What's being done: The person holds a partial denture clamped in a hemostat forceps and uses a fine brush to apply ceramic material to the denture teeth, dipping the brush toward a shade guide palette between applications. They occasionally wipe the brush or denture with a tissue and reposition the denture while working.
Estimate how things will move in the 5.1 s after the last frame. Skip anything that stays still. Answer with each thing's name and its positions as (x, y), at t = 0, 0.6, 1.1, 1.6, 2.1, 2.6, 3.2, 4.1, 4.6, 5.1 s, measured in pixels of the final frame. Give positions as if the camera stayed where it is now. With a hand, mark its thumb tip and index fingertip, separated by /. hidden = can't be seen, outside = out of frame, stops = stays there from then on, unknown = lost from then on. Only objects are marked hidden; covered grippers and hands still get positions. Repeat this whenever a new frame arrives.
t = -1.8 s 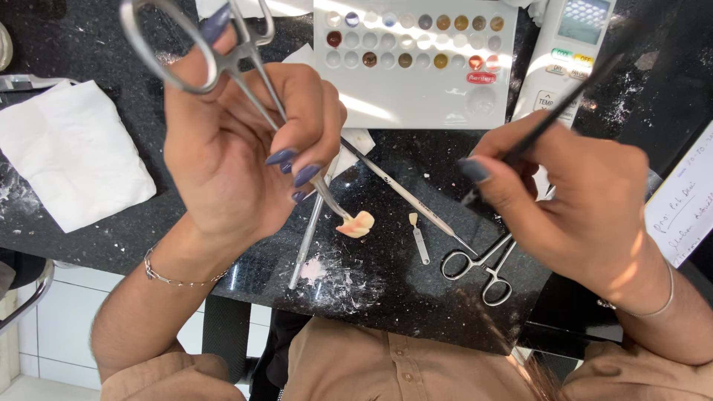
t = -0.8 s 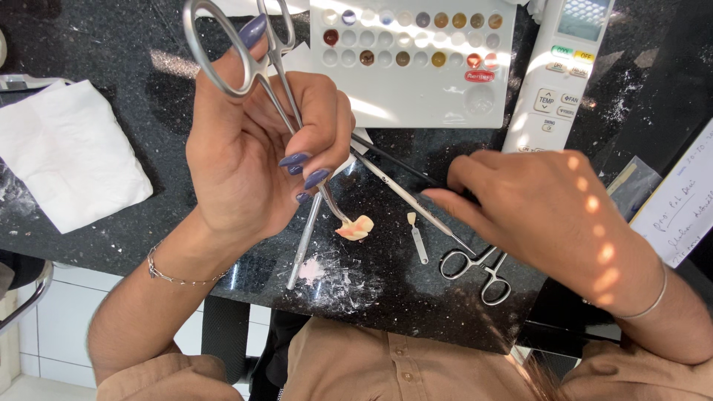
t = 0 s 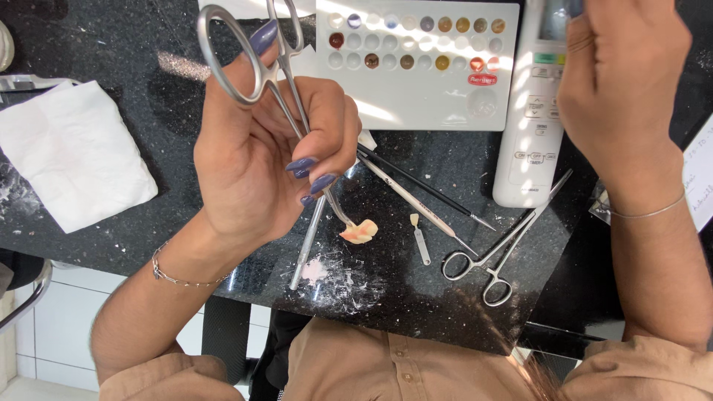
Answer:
steel hemostat forceps: (292, 114) (294, 112) (297, 112) (299, 111) (297, 112) (296, 111) (295, 108) (325, 115) stops
crumpled white tissue: hidden (613, 40) (616, 106) (568, 94) (540, 106) (512, 132) (467, 169) (454, 198) (471, 206) (467, 191)
left hand: (238, 29)/(286, 170) (240, 33)/(285, 167) (248, 31)/(289, 161) (247, 32)/(291, 166) (241, 33)/(290, 158) (242, 26)/(288, 165) (243, 27)/(286, 158) (289, 45)/(310, 148) (296, 49)/(312, 152) (300, 50)/(313, 158)
right hand: (576, 43)/(581, 28) (633, 46)/(609, 53) (646, 88)/(620, 112) (558, 98)/(565, 59) (551, 124)/(553, 133) (503, 151)/(491, 119) (490, 168)/(445, 167) (438, 207)/(432, 187) (443, 205)/(442, 187) (439, 201)/(436, 180)

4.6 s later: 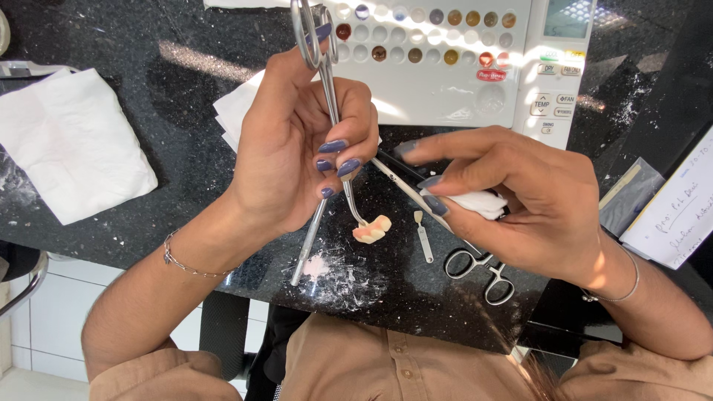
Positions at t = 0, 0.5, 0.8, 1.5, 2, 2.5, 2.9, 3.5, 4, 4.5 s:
steel hemostat forceps: (332, 109) (334, 108) (336, 109) (350, 114) stops
partial denture: (372, 229) (373, 231) (374, 229) (384, 233) stops
crumpled white tissue: (475, 204) (471, 189) (469, 186) (445, 206) (445, 218) (448, 216) (446, 212) (446, 207) (439, 214) (435, 219)
left hand: (301, 40)/(315, 147) (305, 42)/(316, 153) (307, 40)/(321, 147) (327, 54)/(344, 152) (332, 59)/(346, 153) stops
right hand: (446, 203)/(446, 185) (442, 198)/(440, 177) (449, 196)/(436, 177) (431, 215)/(420, 195) (426, 226)/(423, 203) (427, 222)/(425, 204) (440, 213)/(435, 195) (441, 211)/(435, 187) (428, 220)/(424, 202) (425, 223)/(420, 207)

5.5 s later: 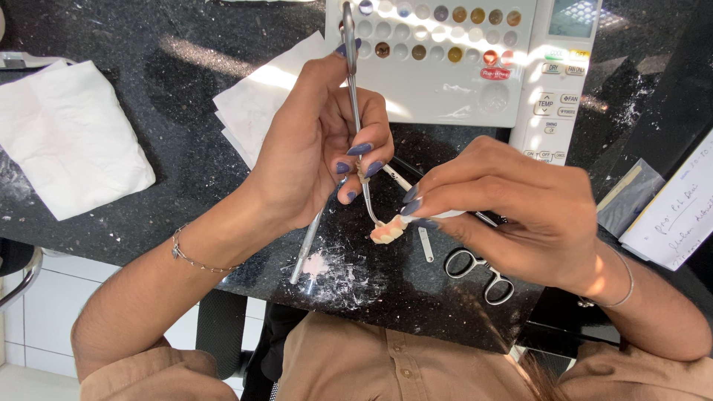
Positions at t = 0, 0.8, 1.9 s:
steel hemostat forceps: (354, 114) (351, 120) (303, 96)
partial denture: (388, 231) (387, 240) (359, 227)
left hand: (335, 50)/(348, 150) (321, 52)/(344, 165) (250, 20)/(290, 152)
right hand: (435, 212)/(426, 201) (429, 225)/(422, 210) (429, 201)/(449, 180)

